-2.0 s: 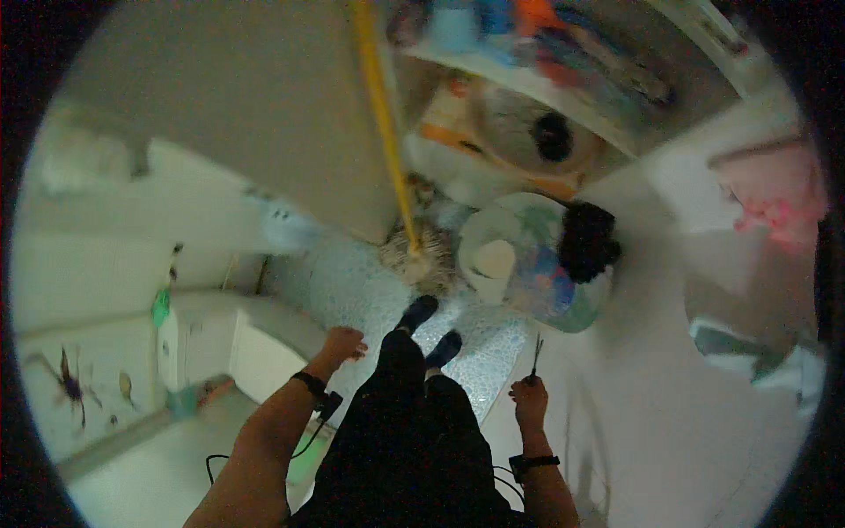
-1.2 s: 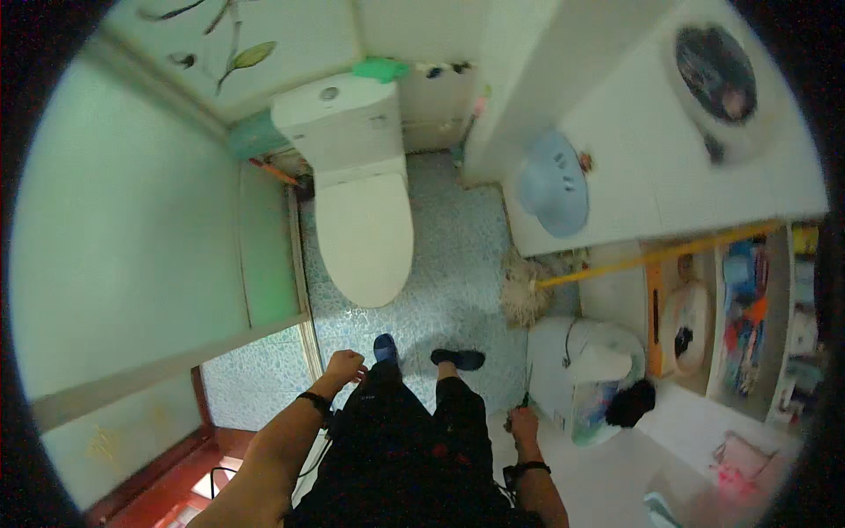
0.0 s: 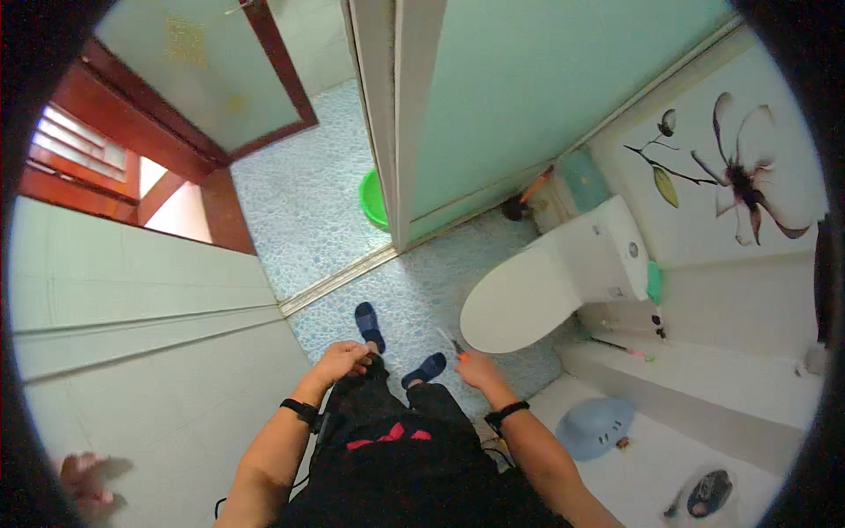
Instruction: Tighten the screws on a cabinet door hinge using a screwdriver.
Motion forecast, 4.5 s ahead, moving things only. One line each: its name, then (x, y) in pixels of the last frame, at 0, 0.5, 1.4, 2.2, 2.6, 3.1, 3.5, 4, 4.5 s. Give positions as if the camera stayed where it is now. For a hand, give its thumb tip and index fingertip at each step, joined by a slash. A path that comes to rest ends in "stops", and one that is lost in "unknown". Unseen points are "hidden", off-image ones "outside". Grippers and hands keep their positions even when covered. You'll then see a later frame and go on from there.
black and yellow screwdriver: (457, 347) (349, 326) (307, 375) (287, 371) (270, 349) (276, 315) (306, 352) (335, 350) (347, 365)
orange-handled screwdriver: (458, 351) (345, 329) (306, 379) (285, 372) (267, 349) (272, 316) (297, 333) (331, 355) (344, 369)
white toilet lid: (518, 300) (518, 300) (535, 303) (520, 302) (526, 297) stops
left hand: (366, 344)/(368, 352) (351, 314)/(360, 322) (315, 375)/(316, 383) (294, 370)/(293, 377) (278, 350)/(276, 357) (285, 317)/(280, 327) (314, 360)/(310, 357) (346, 364)/(341, 364) (354, 365)/(354, 371)
right hand: (457, 364)/(461, 365) (363, 333)/(357, 321) (530, 350)/(521, 352) (483, 353)/(475, 354) (471, 349)/(465, 350) (574, 298)/(577, 295) (617, 271)/(629, 259) (618, 258)/(625, 249) (619, 259)/(627, 249)

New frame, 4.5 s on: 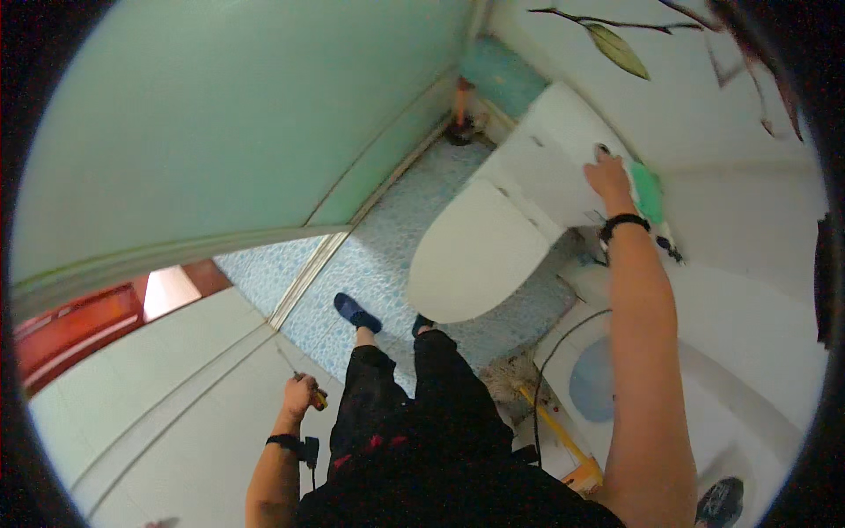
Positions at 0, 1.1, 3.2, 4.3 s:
black and yellow screwdriver: (305, 383) (315, 388) hidden (238, 325)
orange-handled screwdriver: (304, 387) (317, 396) hidden (240, 329)
left hand: (312, 380)/(314, 385) (319, 386)/(325, 392) (294, 301)/(286, 296) (242, 329)/(245, 331)
right hand: (589, 165)/(598, 147) (589, 163)/(600, 146) (448, 348)/(451, 343) (275, 262)/(278, 259)

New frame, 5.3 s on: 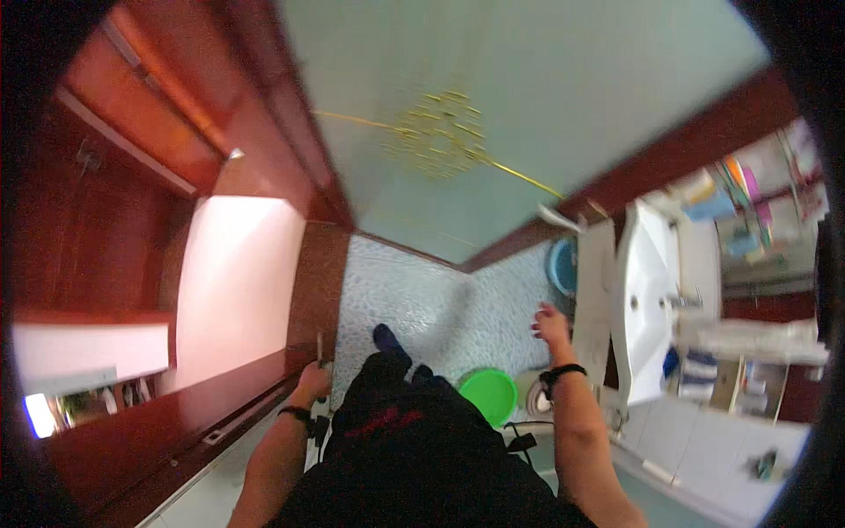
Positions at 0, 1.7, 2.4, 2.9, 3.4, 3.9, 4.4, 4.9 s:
black and yellow screwdriver: (319, 366) (180, 274) (167, 231) (182, 181) (187, 188) (191, 196) (196, 204) (175, 198)
orange-handled screwdriver: (319, 370) (181, 279) (165, 235) hidden hidden hidden (194, 205) (173, 200)
left hand: (327, 377)/(327, 377) (183, 273)/(186, 275) (173, 231)/(175, 233) (182, 187)/(181, 191) (231, 172)/(229, 175) (206, 207)/(207, 201) (190, 213)/(190, 213) (174, 202)/(176, 204)
right hand: (534, 315)/(537, 304) (447, 332)/(432, 324) (368, 316)/(364, 321) (238, 299)/(251, 300) (220, 429)/(228, 433) outside (203, 502)/(212, 516) (209, 318)/(215, 318)

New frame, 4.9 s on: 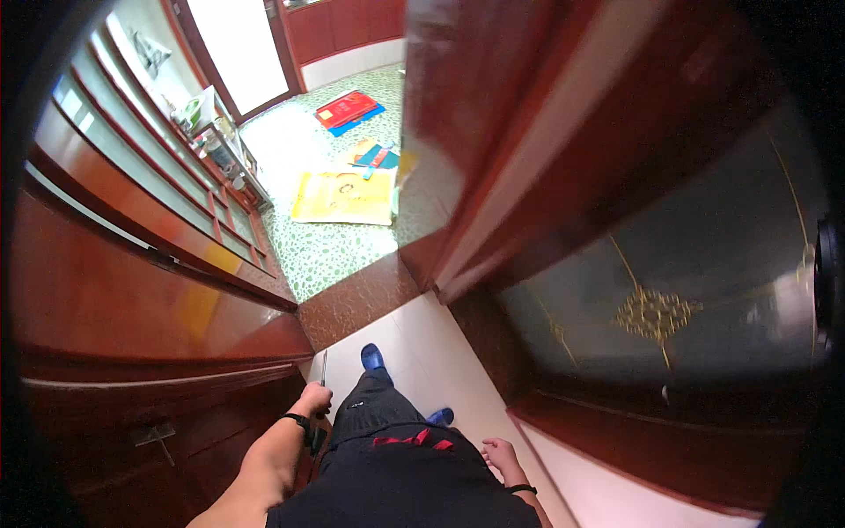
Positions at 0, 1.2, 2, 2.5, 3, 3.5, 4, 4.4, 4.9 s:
black and yellow screwdriver: (322, 387) (273, 180) (293, 87) (336, 50) (408, 22) (440, 32) (458, 45) (464, 62) (480, 95)
orange-handled screwdriver: (322, 391) (267, 183) (288, 87) (331, 50) (403, 21) (436, 28) (455, 40) (462, 59) (474, 93)
left hand: (328, 391)/(329, 392) (273, 165)/(284, 169) (296, 80)/(300, 84) (339, 46)/(339, 51) (410, 22)/(412, 25) (440, 29)/(441, 33) (459, 42)/(458, 47) (465, 61)/(463, 65) (480, 98)/(477, 99)
right hand: (483, 446)/(480, 442) (327, 177)/(326, 179) (343, 109)/(344, 114) (361, 78)/(360, 81) (405, 29)/(404, 35) (431, 29)/(427, 34) (449, 42)/(445, 45) (457, 56)/(454, 59) (474, 88)/(470, 90)

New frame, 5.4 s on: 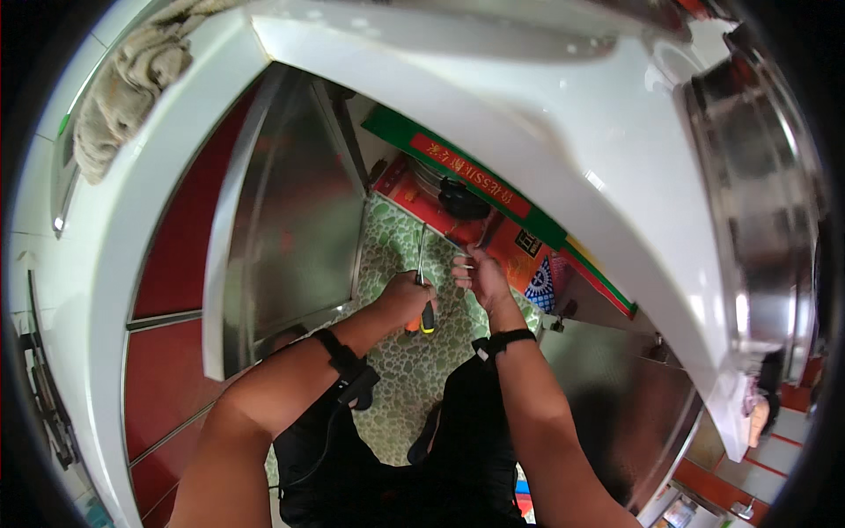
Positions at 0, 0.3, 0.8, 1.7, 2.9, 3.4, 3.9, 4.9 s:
black and yellow screwdriver: (425, 301) (414, 276) (373, 282) (404, 285) (411, 204) (403, 196) stops
orange-handled screwdriver: (416, 302) (403, 283) (362, 284) (365, 298) (310, 320) stops
red cabinet door with metal backing: (291, 218) (291, 218) (291, 218) (291, 218) (251, 223) (246, 219) stops
left hand: (433, 288)/(432, 289) (418, 265)/(416, 267) (381, 268)/(377, 271) (385, 284)/(386, 289) (318, 307)/(306, 320) (310, 313)/(306, 324) stops
right hand: (470, 247)/(460, 248) (478, 204)/(467, 197) (484, 200)/(474, 195) (400, 279)/(397, 284) (409, 209)/(412, 196) (403, 201)/(405, 189) stops

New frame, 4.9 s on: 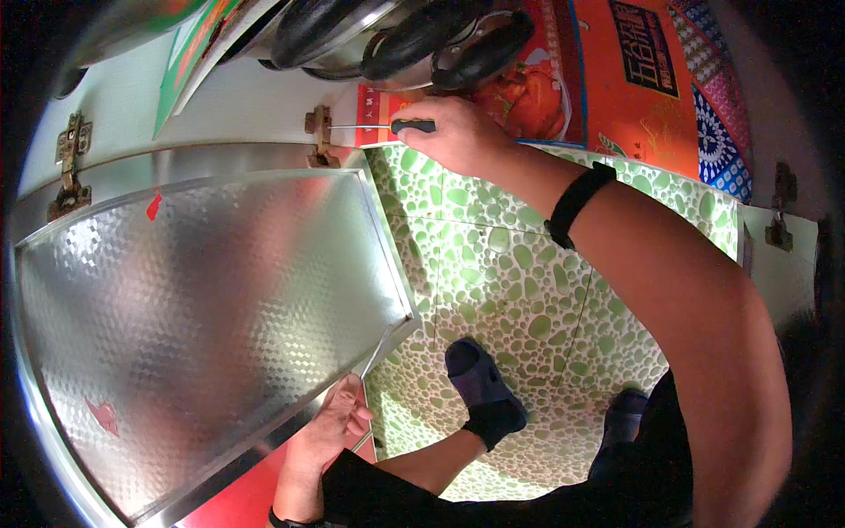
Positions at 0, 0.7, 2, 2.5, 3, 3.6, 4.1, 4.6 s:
black and yellow screwdriver: (401, 127) (394, 126) (386, 119) (374, 124) (409, 178) (419, 256) (504, 153) outside
orange-handled screwdriver: (357, 387) (359, 387) (370, 386) (386, 376) (424, 357) (488, 321) (509, 334) (505, 349)
red cabinet door with metal backing: (218, 314) (211, 321) (206, 329) (206, 334) (204, 335) (106, 369) (46, 177) (81, 102)
left hand: (348, 384)/(364, 388) (351, 382)/(367, 383) (365, 376)/(375, 379) (380, 377)/(392, 372) (410, 373)/(413, 363) (496, 308)/(497, 290) (530, 335)/(506, 306) (519, 352)/(493, 314)
right hand: (402, 135)/(400, 114) (385, 111)/(389, 124) (382, 119)/(395, 115) (388, 131)/(385, 118) (417, 185)/(405, 163) (383, 414)/(320, 314) (379, 287)/(398, 187) (453, 1)/outside

